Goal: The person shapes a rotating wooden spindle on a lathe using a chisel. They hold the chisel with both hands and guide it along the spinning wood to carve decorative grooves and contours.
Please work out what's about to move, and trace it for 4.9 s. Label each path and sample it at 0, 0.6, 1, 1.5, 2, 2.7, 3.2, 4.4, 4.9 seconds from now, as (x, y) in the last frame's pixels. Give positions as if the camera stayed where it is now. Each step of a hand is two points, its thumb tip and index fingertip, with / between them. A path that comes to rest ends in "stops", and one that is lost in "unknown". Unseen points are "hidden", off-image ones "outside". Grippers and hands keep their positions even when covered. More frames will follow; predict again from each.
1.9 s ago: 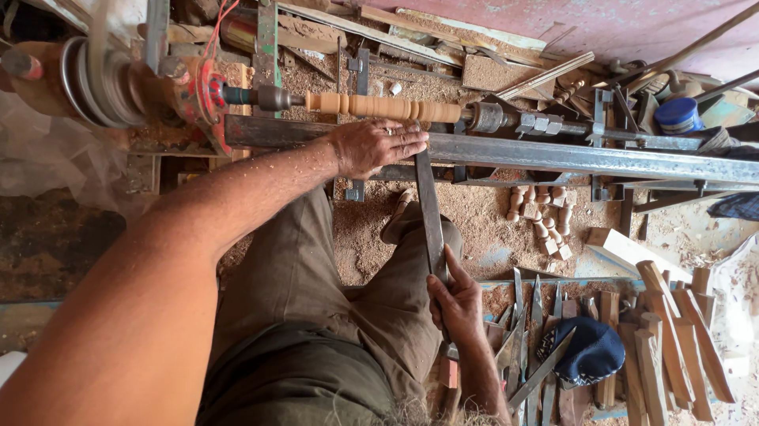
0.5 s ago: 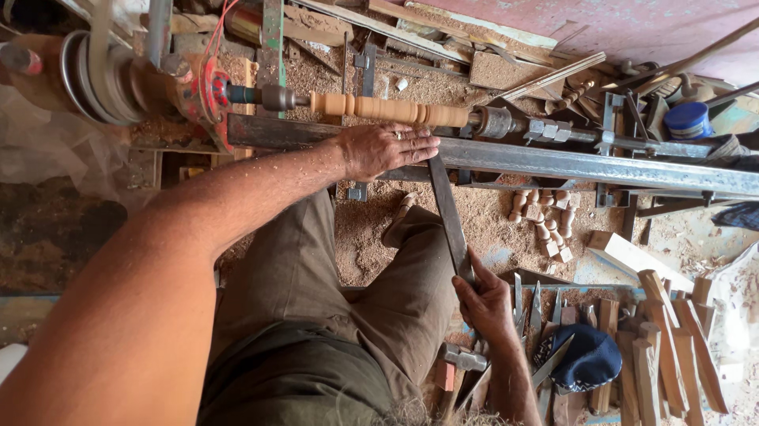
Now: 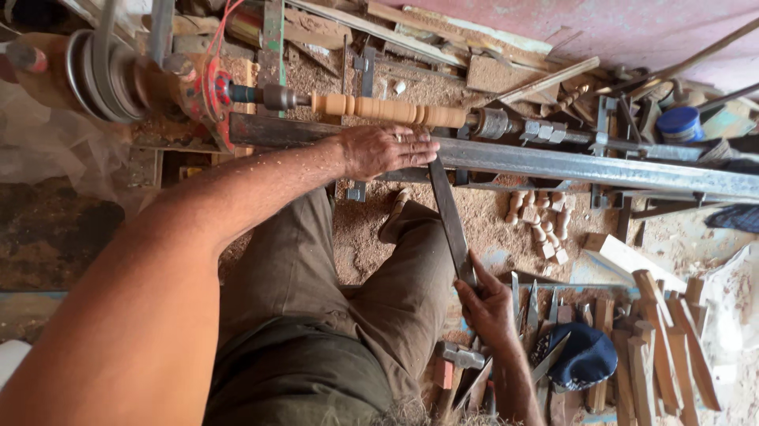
long flat steel chisel: (453, 228) (434, 231) (446, 229) (442, 231) (415, 229) (453, 227) (458, 227) (431, 234) (428, 233)
left hand: (389, 154)/(434, 153) (402, 147)/(439, 147) (407, 144)/(440, 148) (408, 148)/(441, 150) (406, 150)/(439, 149) (404, 146)/(438, 151) (402, 146)/(438, 152) (417, 154)/(449, 156) (416, 151)/(450, 154)
right hand: (457, 284)/(471, 253) (422, 285)/(439, 256) (444, 284)/(458, 253) (440, 287)/(454, 258) (393, 282)/(420, 256) (460, 286)/(470, 254) (467, 286)/(477, 254) (418, 283)/(440, 255) (413, 282)/(435, 255)

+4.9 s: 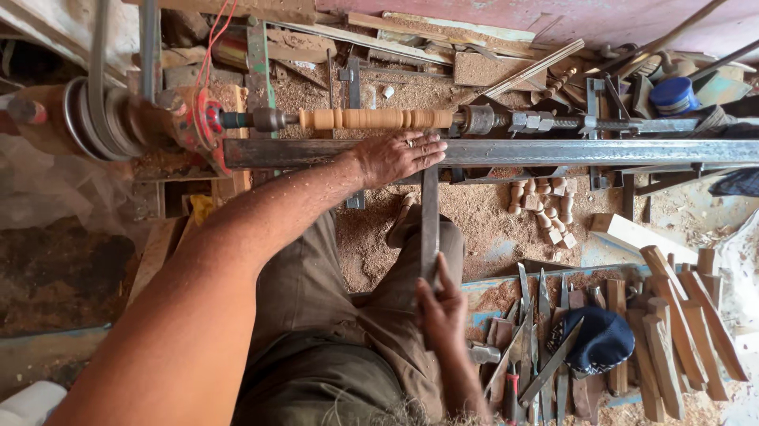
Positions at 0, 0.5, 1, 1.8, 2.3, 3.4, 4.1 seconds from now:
long flat steel chisel: (429, 233) (448, 233) (452, 228) (462, 224) (447, 230) (410, 235) (393, 239)
left hand: (409, 153)/(443, 153) (408, 143)/(449, 150) (408, 147)/(446, 148) (410, 145)/(442, 145) (411, 147)/(440, 144) (399, 149)/(425, 145) (363, 159)/(406, 154)
right hand: (419, 284)/(439, 254) (446, 284)/(461, 253) (459, 285)/(468, 253) (474, 275)/(480, 244) (450, 285)/(461, 251) (397, 283)/(419, 252) (381, 287)/(402, 255)

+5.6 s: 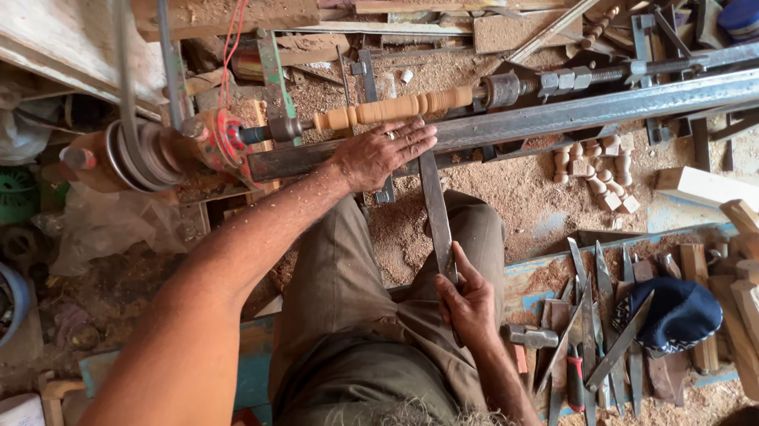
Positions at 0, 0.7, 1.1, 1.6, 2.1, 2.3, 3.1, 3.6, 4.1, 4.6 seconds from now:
long flat steel chisel: (439, 227) (438, 226) (438, 226) (440, 225) (450, 221) (460, 217) (437, 222) (450, 218) (464, 212) (427, 225)
left hand: (386, 154)/(434, 142) (397, 157)/(433, 140) (397, 157)/(432, 141) (392, 153)/(432, 140) (394, 155)/(432, 140) stops
right hand: (437, 280)/(456, 244) (438, 280)/(455, 246) (438, 279)/(455, 245) (441, 280)/(458, 246) (457, 276)/(469, 240) (471, 270)/(481, 235) (435, 276)/(450, 242) (456, 275)/(469, 238) (481, 265)/(483, 229) (421, 278)/(441, 245)

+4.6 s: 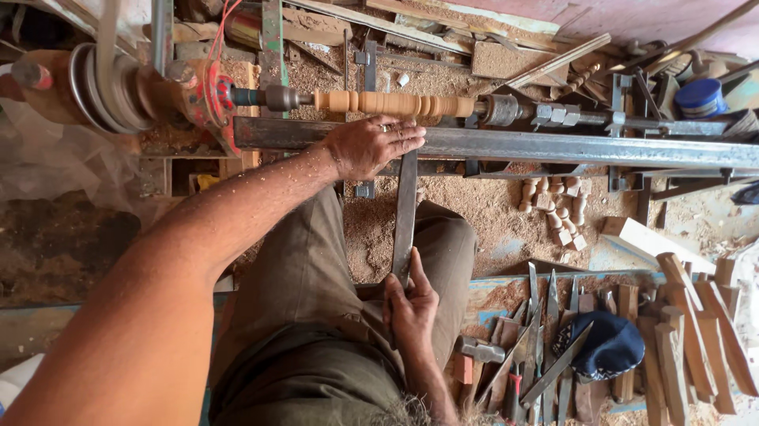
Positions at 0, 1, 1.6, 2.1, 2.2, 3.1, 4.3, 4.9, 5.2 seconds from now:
long flat steel chisel: (404, 227) (452, 215) (412, 227) (401, 230) (412, 230) (424, 226) (426, 229) (442, 216) (420, 227)
right hand: (390, 279)/(414, 249) (467, 266)/(472, 230) (407, 282)/(424, 248) (388, 281)/(411, 249) (403, 285)/(424, 250) (424, 280)/(438, 244) (427, 285)/(443, 250) (456, 272)/(460, 237) (421, 282)/(435, 248)

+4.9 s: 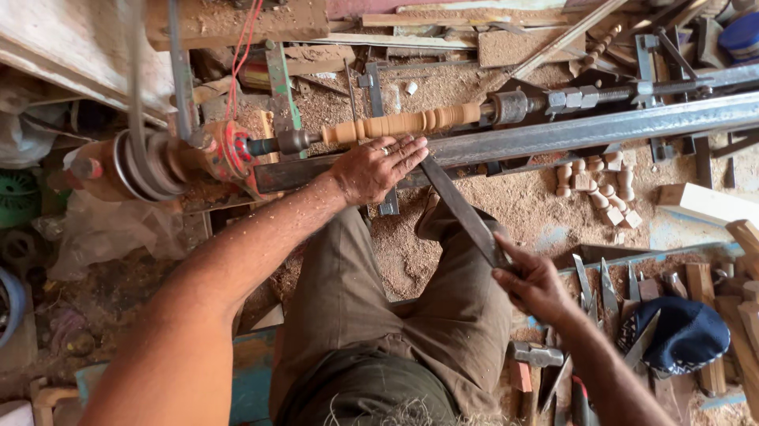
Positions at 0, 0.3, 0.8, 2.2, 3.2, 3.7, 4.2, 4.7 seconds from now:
long flat steel chisel: (470, 221) (449, 236) (418, 234) (457, 229) (464, 233) (470, 225) (475, 207) (445, 238)
left hand: (395, 166)/(425, 148) (392, 169)/(424, 148) (394, 160)/(433, 144) (398, 162)/(426, 146) (388, 180)/(437, 155) (386, 184)/(432, 152) (390, 174)/(418, 151) (397, 163)/(425, 155)
right hand: (495, 276)/(493, 239) (459, 291)/(468, 253) (405, 288)/(428, 255) (467, 283)/(475, 244) (475, 288)/(483, 249) (486, 280)/(491, 242) (512, 254)/(504, 219) (452, 296)/(465, 258)

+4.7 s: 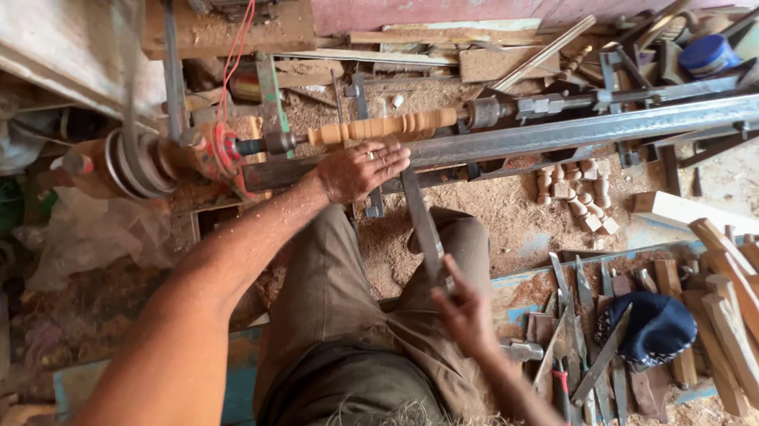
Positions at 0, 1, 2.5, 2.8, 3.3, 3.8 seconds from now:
long flat steel chisel: (427, 237) (409, 237) (437, 228) (429, 224) (397, 228) (435, 218)
left hand: (381, 167)/(407, 159) (370, 166)/(409, 153) (381, 170)/(394, 157) (380, 175)/(390, 161) (384, 164)/(402, 151) (373, 162)/(403, 150)
right hand: (435, 293)/(447, 256) (400, 288)/(420, 256) (456, 279)/(459, 243) (459, 281)/(456, 248) (390, 292)/(396, 277) (460, 266)/(462, 233)

